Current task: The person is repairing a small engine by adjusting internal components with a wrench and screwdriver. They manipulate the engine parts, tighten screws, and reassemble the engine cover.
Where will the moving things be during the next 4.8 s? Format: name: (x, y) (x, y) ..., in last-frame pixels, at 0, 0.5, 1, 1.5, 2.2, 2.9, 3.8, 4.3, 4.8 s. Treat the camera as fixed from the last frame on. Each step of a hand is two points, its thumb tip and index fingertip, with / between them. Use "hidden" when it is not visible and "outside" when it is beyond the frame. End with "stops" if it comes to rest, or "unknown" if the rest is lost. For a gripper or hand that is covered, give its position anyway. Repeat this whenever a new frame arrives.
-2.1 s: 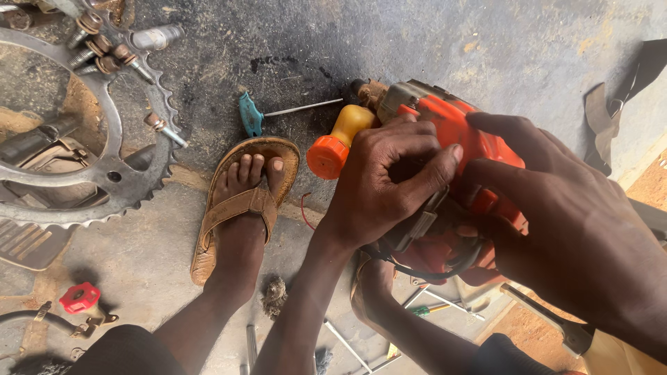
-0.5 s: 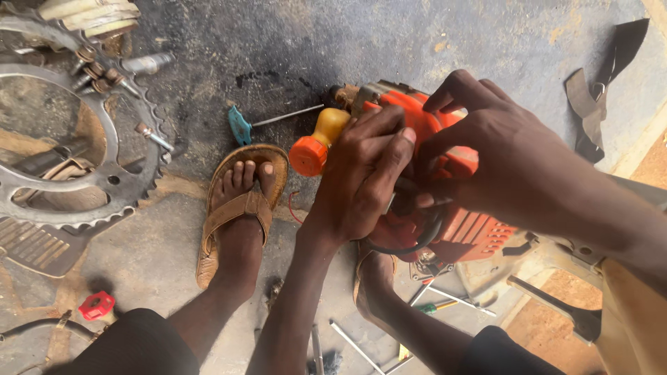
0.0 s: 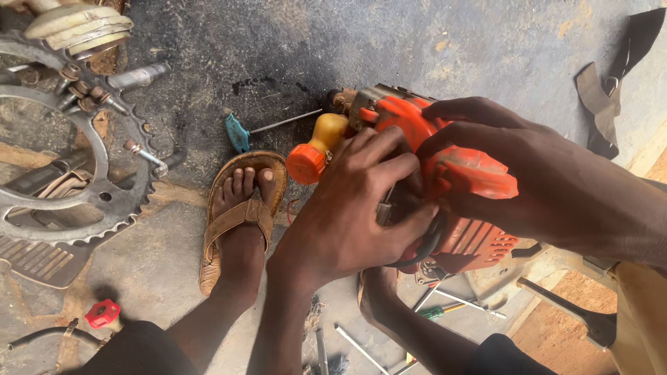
small engine with orange cover: (422, 179) (423, 180) (427, 177) (438, 178) (442, 177) (431, 180) (426, 175) stops
left hand: (432, 214)/(415, 185) (418, 217)/(413, 182) (440, 195)/(432, 195) (449, 188)/(439, 194) (438, 178)/(424, 201) (439, 177)/(429, 197) (430, 169)/(419, 193) (432, 155)/(433, 139) (415, 159)/(426, 97)
right hand: (451, 207)/(426, 163) (431, 217)/(422, 159) (450, 210)/(437, 173) (455, 208)/(441, 169) (441, 222)/(421, 156) (438, 223)/(420, 169) (445, 218)/(429, 175) (429, 214)/(424, 194) (415, 217)/(413, 208)

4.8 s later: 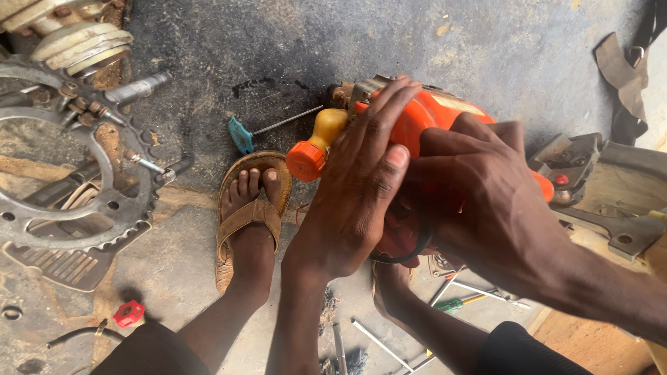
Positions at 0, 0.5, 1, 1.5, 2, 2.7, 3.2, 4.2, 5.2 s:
small engine with orange cover: (415, 169) (411, 167) (428, 174) (439, 175) (445, 174) (434, 179) (425, 185) (430, 186) (436, 178)
left hand: (395, 152)/(409, 86) (389, 150)/(410, 93) (380, 143)/(412, 98) (260, 115)/(323, 51) (342, 82)/(394, 16) (316, 80)/(371, 40) (374, 117)/(415, 101) (372, 121)/(395, 97) (336, 152)/(316, 152)
right hand: (410, 210)/(408, 200) (404, 205)/(407, 202) (455, 143)/(457, 144) (493, 187)/(505, 132) (475, 193)/(477, 124) (472, 188)/(479, 126) (466, 193)/(471, 131) (562, 143)/(515, 116) (533, 144)/(500, 140)

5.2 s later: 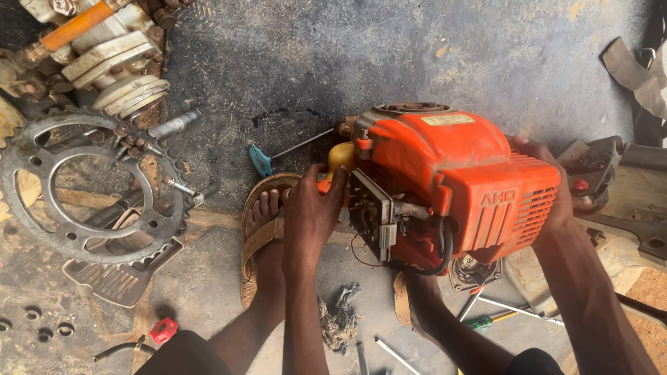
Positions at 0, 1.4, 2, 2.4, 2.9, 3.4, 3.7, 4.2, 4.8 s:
small engine with orange cover: (438, 182) (451, 143) (385, 161) (380, 162) (407, 160) (402, 160) (399, 158) (405, 157) (404, 161)
left hand: (341, 167)/(326, 169) (350, 110)/(345, 91) (313, 124)/(320, 88) (425, 125)/(417, 92) (469, 145)/(471, 110) (470, 187)/(441, 110) (464, 165)/(435, 96) (465, 154)/(457, 95) (428, 250)/(456, 115)
right hand: (528, 142)/(496, 142) (489, 160)/(451, 158) (462, 161)/(430, 153) (453, 192)/(449, 163) (450, 200)/(443, 165) (452, 196)/(449, 169) (456, 192)/(449, 169) (408, 247)/(473, 190) (415, 242)/(461, 174)

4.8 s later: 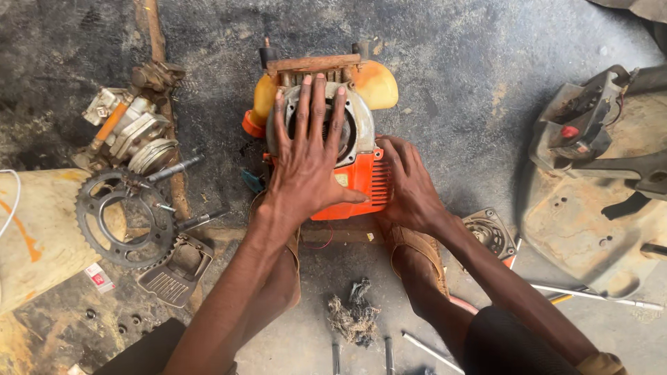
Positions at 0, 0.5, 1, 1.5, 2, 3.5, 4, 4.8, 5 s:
small engine with orange cover: (323, 138) (323, 139) (322, 141) (336, 139) (336, 128) (325, 132) stops
small silver bolt: (164, 206) (164, 206) (164, 206) (164, 206) (154, 182) (387, 150) (390, 152) (387, 149) (387, 146)
left hand: (367, 207)/(336, 88) (365, 203)/(340, 91) (365, 204)/(338, 93) (373, 150)/(357, 91) (388, 198)/(365, 95) (376, 194)/(358, 86) stops
right hand: (374, 206)/(381, 135) (385, 209)/(379, 138) (367, 219)/(395, 137) (256, 224)/(206, 203) (158, 209)/(143, 195) (399, 169)/(382, 151) (393, 170)/(393, 154) (382, 156)/(390, 159) (381, 150)/(398, 160)

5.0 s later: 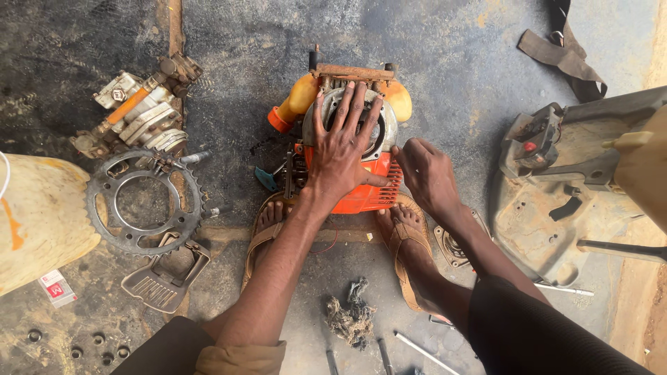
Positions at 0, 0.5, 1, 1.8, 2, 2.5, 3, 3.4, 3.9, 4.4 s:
small engine with orange cover: (346, 138) (346, 135) (347, 136) (350, 138) (360, 131) (367, 129) (371, 136) (362, 143) stops
teal T-handle wrench: hidden hidden hidden hidden hidden hidden hidden hidden (510, 226) (496, 202)
left hand: (386, 194)/(380, 98) (386, 189)/(377, 98) (398, 181)/(380, 95) (395, 174)/(376, 97) (394, 170)/(375, 85) (400, 163)/(379, 81) (407, 170)/(385, 92) (404, 181)/(391, 94) stops
right hand: (395, 153)/(410, 162) (377, 213)/(404, 143) (379, 209)/(399, 141) (461, 242)/(468, 214) (528, 294)/(527, 280) (516, 335)/(513, 333) (503, 306)/(530, 292) (536, 331)/(556, 322) (511, 237)/(532, 212) (499, 207)/(512, 181)

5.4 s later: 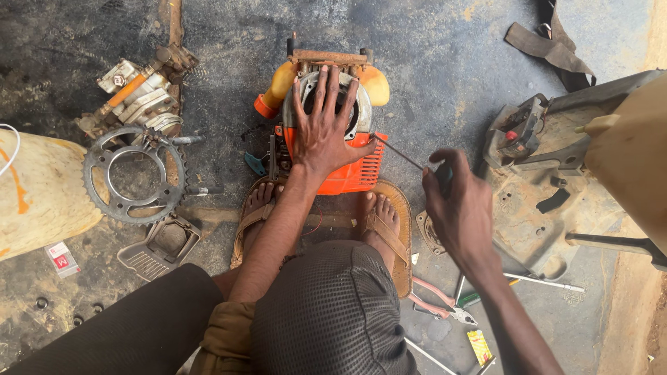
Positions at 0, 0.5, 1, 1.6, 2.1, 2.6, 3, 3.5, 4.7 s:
teal T-handle wrench: (428, 170) (405, 153) (393, 140) (396, 137) (373, 135) (389, 134) (403, 132) (404, 132) (410, 124)
right hand: (427, 172)/(434, 158) (403, 161)/(399, 140) (379, 152)/(385, 135) (386, 148)/(399, 113) (392, 150)/(397, 123) (377, 135)/(372, 108) (394, 141)/(402, 109) (395, 145)/(404, 100) (393, 129)/(408, 101)

